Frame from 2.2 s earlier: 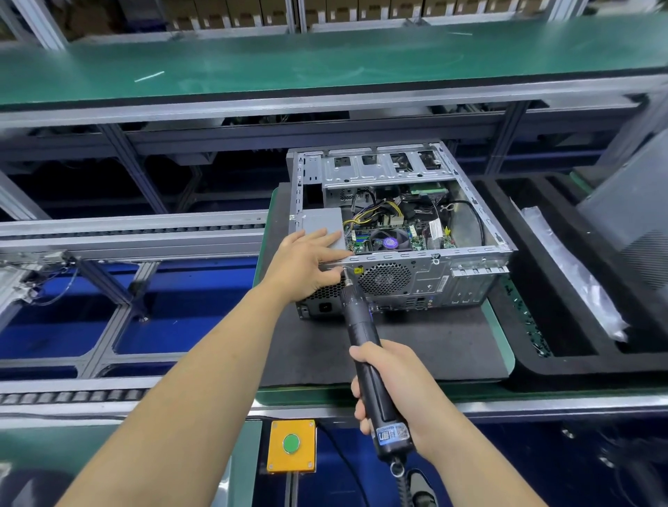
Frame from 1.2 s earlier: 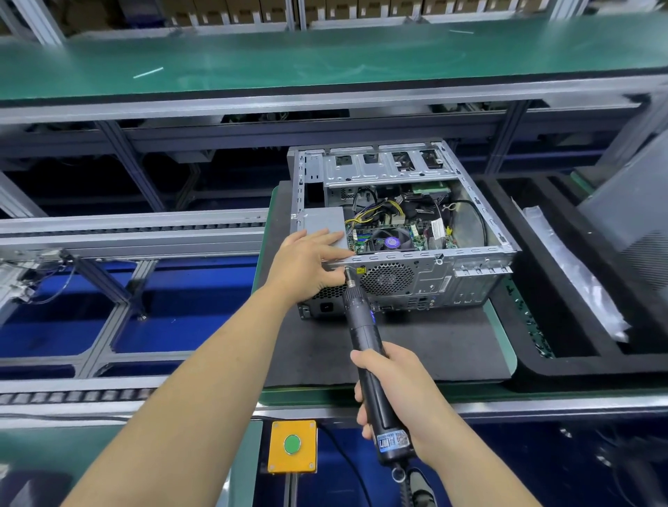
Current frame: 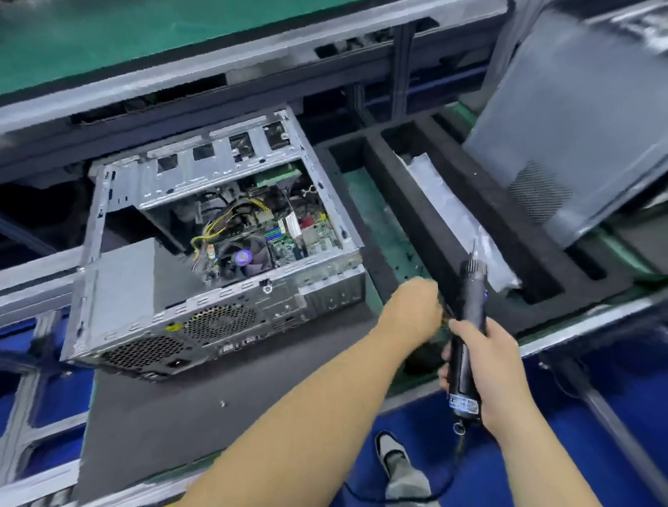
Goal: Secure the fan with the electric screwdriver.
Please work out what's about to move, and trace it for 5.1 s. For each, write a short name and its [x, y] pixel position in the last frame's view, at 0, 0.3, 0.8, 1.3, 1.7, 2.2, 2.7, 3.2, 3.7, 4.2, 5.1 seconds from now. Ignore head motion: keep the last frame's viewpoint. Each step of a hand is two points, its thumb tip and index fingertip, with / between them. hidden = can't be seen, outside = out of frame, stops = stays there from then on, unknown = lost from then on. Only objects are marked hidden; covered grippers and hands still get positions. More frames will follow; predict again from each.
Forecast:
black electric screwdriver: [469, 335] [478, 305] [483, 305] [479, 312] [466, 309] [342, 334] outside outside outside [201, 492] [138, 488]
small silver screw: hidden hidden hidden hidden hidden hidden [123, 399] [109, 407] [108, 392] [119, 388] [87, 362]
left hand: [426, 304]/[427, 308] [406, 267]/[409, 262] [403, 277]/[416, 272] [412, 280]/[421, 276] [415, 270]/[422, 271] [290, 345]/[287, 348] [120, 404]/[123, 406] [110, 405]/[110, 405] [115, 397]/[112, 402] [123, 391]/[119, 391] [111, 355]/[124, 350]
right hand: [446, 327]/[452, 335] [458, 299]/[466, 306] [465, 301]/[472, 307] [461, 306]/[468, 312] [448, 302]/[454, 306] [317, 341]/[330, 341] outside outside outside/[184, 504] outside/[180, 486] [110, 496]/[120, 482]

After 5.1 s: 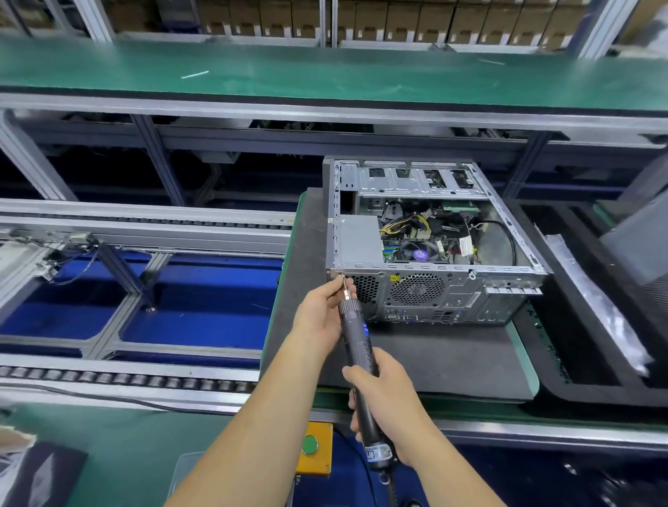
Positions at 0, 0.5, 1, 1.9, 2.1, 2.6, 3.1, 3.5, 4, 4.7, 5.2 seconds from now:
black electric screwdriver: [362, 374] [351, 376] [352, 372] [494, 378] [596, 381] [655, 387] [648, 377] [536, 325] [407, 375] [384, 402] [381, 408]
small silver screw: hidden hidden hidden hidden hidden hidden hidden hidden [346, 304] [347, 319] [338, 330]
left hand: [345, 282]/[352, 283] [355, 209]/[355, 225] [360, 212]/[356, 230] [459, 226]/[456, 233] [577, 343]/[569, 346] [545, 346]/[551, 348] [556, 347]/[565, 350] [467, 333]/[471, 330] [350, 304]/[354, 306] [348, 322]/[349, 321] [339, 331]/[337, 330]
right hand: [344, 371]/[347, 366] [314, 383]/[330, 366] [321, 372]/[334, 365] [472, 366]/[480, 374] [575, 365]/[578, 367] [628, 376]/[646, 383] [623, 366]/[636, 370] [514, 321]/[516, 322] [392, 387]/[395, 372] [360, 394]/[369, 394] [355, 403]/[363, 401]

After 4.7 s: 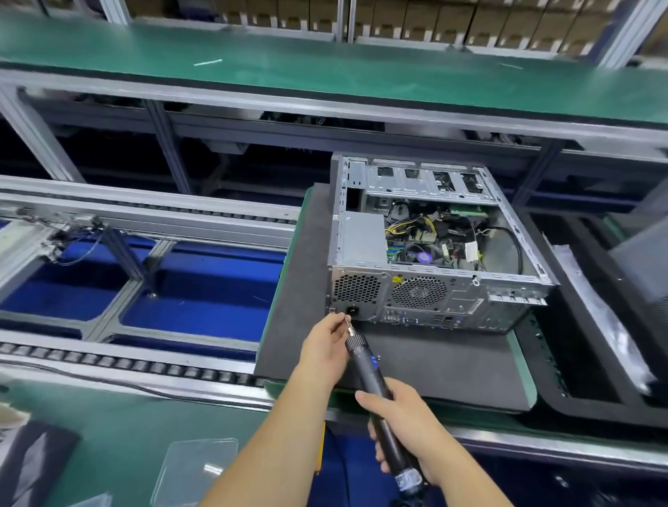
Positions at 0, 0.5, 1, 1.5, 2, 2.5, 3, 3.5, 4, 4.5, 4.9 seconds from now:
black electric screwdriver: [379, 404] [375, 409] [371, 407] [364, 401] [349, 396] [336, 396] [351, 412] [424, 423] [405, 423] [410, 423] [410, 418]
small silver screw: [347, 317] [337, 328] [338, 327] [338, 321] [332, 311] [332, 309] [332, 309] hidden hidden hidden hidden
small silver screw: [379, 358] [379, 358] [379, 358] [379, 358] [379, 358] [379, 358] [379, 358] [374, 342] [368, 327] stops
left hand: [347, 320]/[348, 319] [337, 328]/[336, 328] [337, 327]/[336, 326] [341, 325]/[345, 325] [338, 319]/[342, 320] [325, 321]/[344, 325] [334, 328]/[347, 333] [374, 349]/[367, 354] [366, 329]/[371, 332] stops
right hand: [355, 394]/[364, 394] [349, 402]/[358, 401] [348, 400]/[356, 398] [338, 392]/[347, 389] [318, 398]/[336, 383] [307, 394]/[318, 379] [325, 402]/[333, 394] [403, 416]/[410, 411] [384, 422]/[385, 403] [391, 426]/[391, 410] [390, 422]/[391, 411]

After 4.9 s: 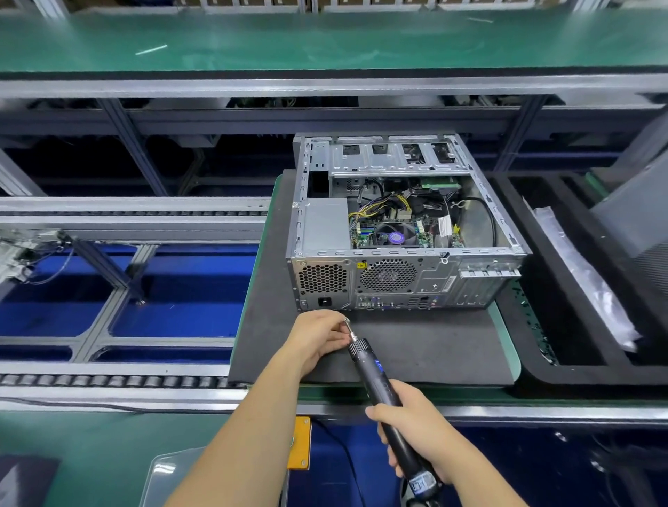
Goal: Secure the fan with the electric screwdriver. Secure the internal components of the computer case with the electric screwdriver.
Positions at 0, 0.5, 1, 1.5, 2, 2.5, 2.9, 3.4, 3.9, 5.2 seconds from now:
black electric screwdriver: [388, 408] [382, 402] [375, 390] [364, 392] [357, 391] [436, 393] [528, 347] [511, 324] [518, 323] [508, 322]
open computer case: [400, 222] [400, 222] [400, 222] [400, 222] [400, 222] [400, 222] [400, 222] [405, 219] [388, 228] [362, 220]
left hand: [344, 324]/[349, 326] [350, 319]/[353, 322] [344, 323]/[343, 320] [331, 321]/[343, 322] [327, 321]/[333, 314] [355, 324]/[357, 343] [478, 252]/[448, 231] [477, 264]/[419, 277] [526, 211]/[482, 205] [456, 246]/[419, 247]
right hand: [367, 415]/[370, 402] [361, 401]/[367, 393] [346, 392]/[359, 382] [330, 396]/[353, 378] [328, 394]/[350, 376] [421, 381]/[426, 383] [515, 329]/[522, 334] [500, 313]/[506, 323] [498, 315]/[504, 324] [461, 167]/[476, 168]

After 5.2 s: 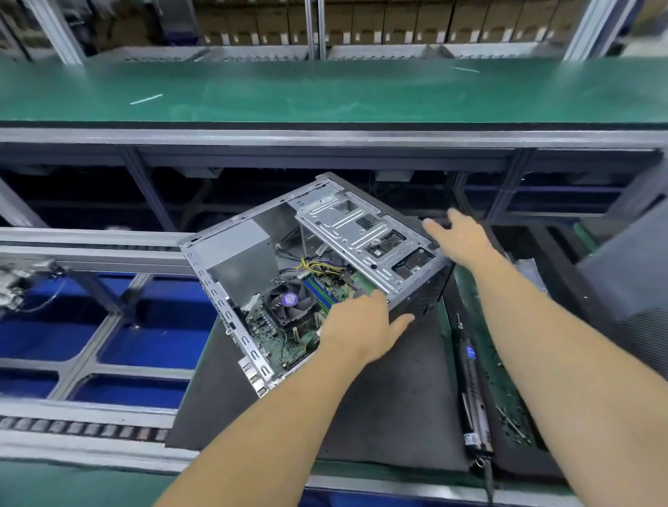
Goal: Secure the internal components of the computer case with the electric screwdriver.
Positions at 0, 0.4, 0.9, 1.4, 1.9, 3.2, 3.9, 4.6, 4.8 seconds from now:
left hand: [407, 314]/[371, 311] [380, 334]/[347, 322] [322, 348]/[293, 330] [347, 342]/[306, 339] [467, 340]/[459, 309] [469, 344]/[467, 314] [470, 343]/[467, 312] [522, 308]/[539, 307] [495, 311]/[539, 315]
right hand: [424, 226]/[443, 225] [420, 264]/[437, 271] [418, 310]/[444, 333] [489, 368]/[487, 375] [494, 383]/[485, 361] [483, 414]/[484, 419] [517, 420]/[502, 415] [520, 335]/[520, 328] [519, 324]/[517, 321]

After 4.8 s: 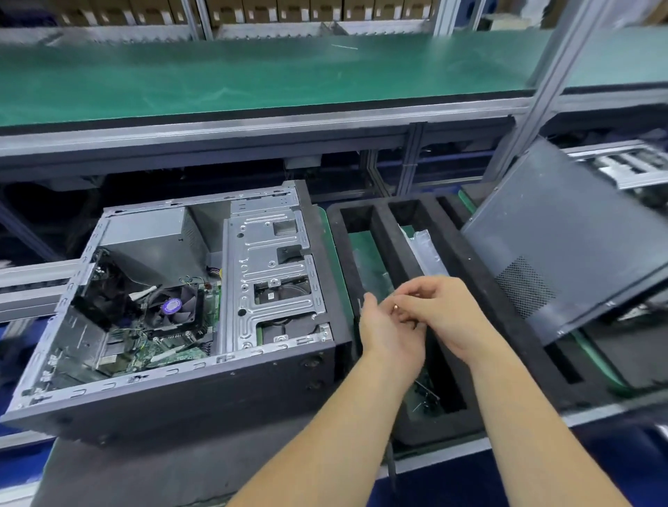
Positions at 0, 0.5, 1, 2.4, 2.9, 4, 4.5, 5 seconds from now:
black electric screwdriver: [369, 381] [369, 381] [369, 381] [361, 394] [375, 365] [189, 294] [223, 245] [258, 234]
handful of small black screws: hidden [409, 298] [369, 295] [231, 251] [207, 272] [235, 227] [234, 234] [227, 262]
left hand: [375, 295]/[413, 291] [398, 294]/[408, 280] [350, 276]/[381, 271] [228, 256]/[239, 260] [206, 275]/[212, 276] [238, 228]/[254, 226] [230, 235]/[243, 235] [221, 268]/[231, 264]
right hand: [397, 304]/[392, 303] [424, 265]/[400, 275] [375, 284]/[359, 275] [391, 379]/[365, 358] [391, 351]/[392, 330] [274, 302]/[282, 264] [291, 230]/[293, 220] [333, 198]/[340, 212]

